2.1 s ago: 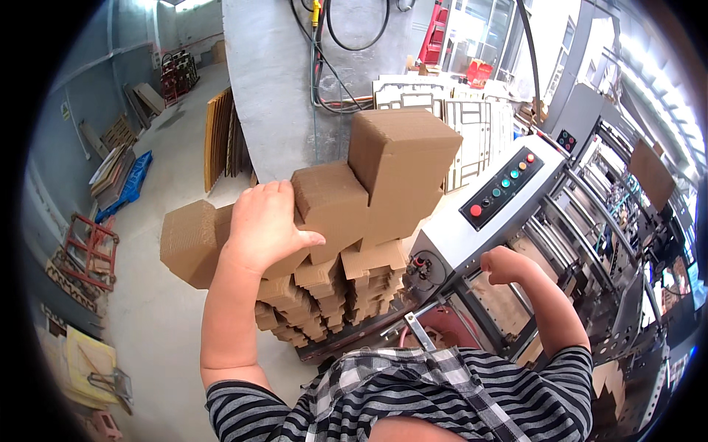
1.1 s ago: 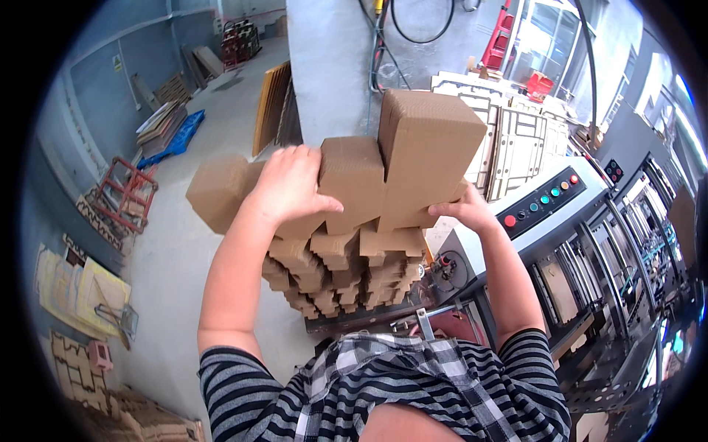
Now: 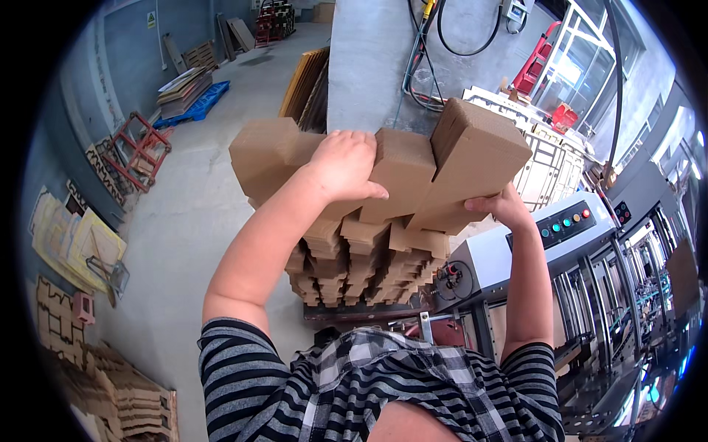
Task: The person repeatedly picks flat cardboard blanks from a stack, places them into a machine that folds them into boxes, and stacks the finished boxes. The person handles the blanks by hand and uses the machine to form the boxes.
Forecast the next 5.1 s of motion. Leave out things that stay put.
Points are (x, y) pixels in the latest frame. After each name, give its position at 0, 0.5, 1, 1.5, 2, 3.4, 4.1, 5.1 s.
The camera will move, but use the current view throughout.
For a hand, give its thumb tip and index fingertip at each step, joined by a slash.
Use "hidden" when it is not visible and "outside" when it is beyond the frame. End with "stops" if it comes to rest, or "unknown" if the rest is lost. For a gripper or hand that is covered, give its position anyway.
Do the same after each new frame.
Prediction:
bundle of brown cardboard blanks: (385, 180) (392, 173) (375, 173) (368, 170) (366, 166) (374, 174) (409, 182) (576, 332)
left hand: (379, 194)/(366, 140) (393, 195)/(374, 131) (376, 194)/(365, 125) (362, 196)/(358, 125) (360, 195)/(353, 125) (388, 190)/(374, 141) (412, 216)/(433, 134) (390, 342)/(419, 323)
right hand: (469, 207)/(470, 179) (473, 211)/(473, 184) (470, 207)/(462, 170) (455, 205)/(460, 163) (453, 202)/(458, 158) (401, 182)/(397, 140) (421, 176)/(419, 127) (562, 356)/(570, 336)

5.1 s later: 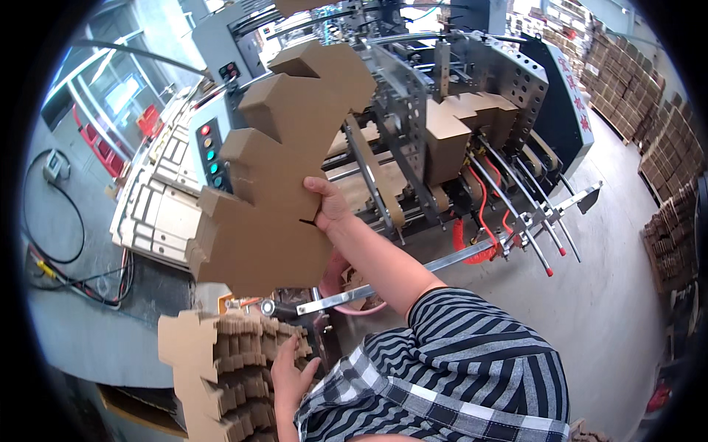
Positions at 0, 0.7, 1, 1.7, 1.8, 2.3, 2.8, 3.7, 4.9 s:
bundle of brown cardboard blanks: (282, 166) (477, 44) (468, 68) (455, 95) (455, 96) (453, 102) stops
left hand: (317, 363)/(293, 338) (371, 285)/(355, 257) (373, 283)/(359, 255) (371, 281)/(362, 257) (370, 279)/(363, 257) (369, 278)/(366, 260) (376, 271)/(370, 257) stops
right hand: (306, 181)/(290, 169) (495, 36)/(496, 36) (484, 60)/(485, 62) (461, 94)/(461, 98) (460, 95)/(457, 106) (485, 94)/(488, 121) (465, 92)/(463, 102) (506, 95)/(505, 109) (448, 162)/(455, 167)

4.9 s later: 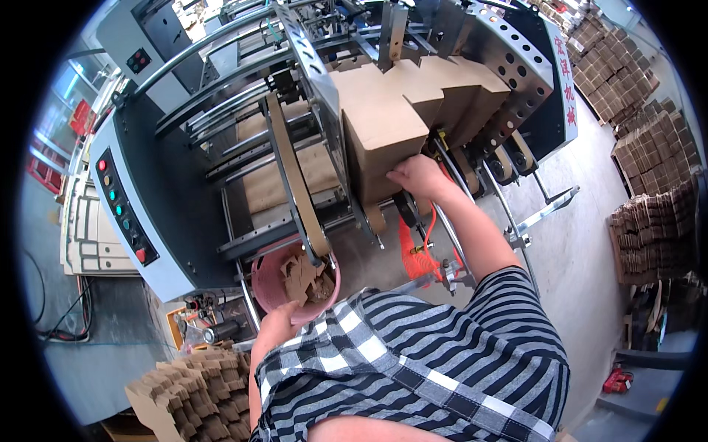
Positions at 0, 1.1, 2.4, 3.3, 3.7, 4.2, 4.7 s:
left hand: (304, 325)/(296, 304) (301, 321)/(302, 303) (319, 409)/(308, 395) (317, 378)/(321, 367) (308, 369)/(312, 358) (306, 364)/(310, 354) (303, 367)/(307, 361)
right hand: (389, 180)/(400, 182) (483, 116)/(484, 115) (341, 352)/(337, 354) (301, 365)/(303, 363) (287, 353)/(290, 349) (302, 341)/(306, 335) (344, 342)/(346, 334)

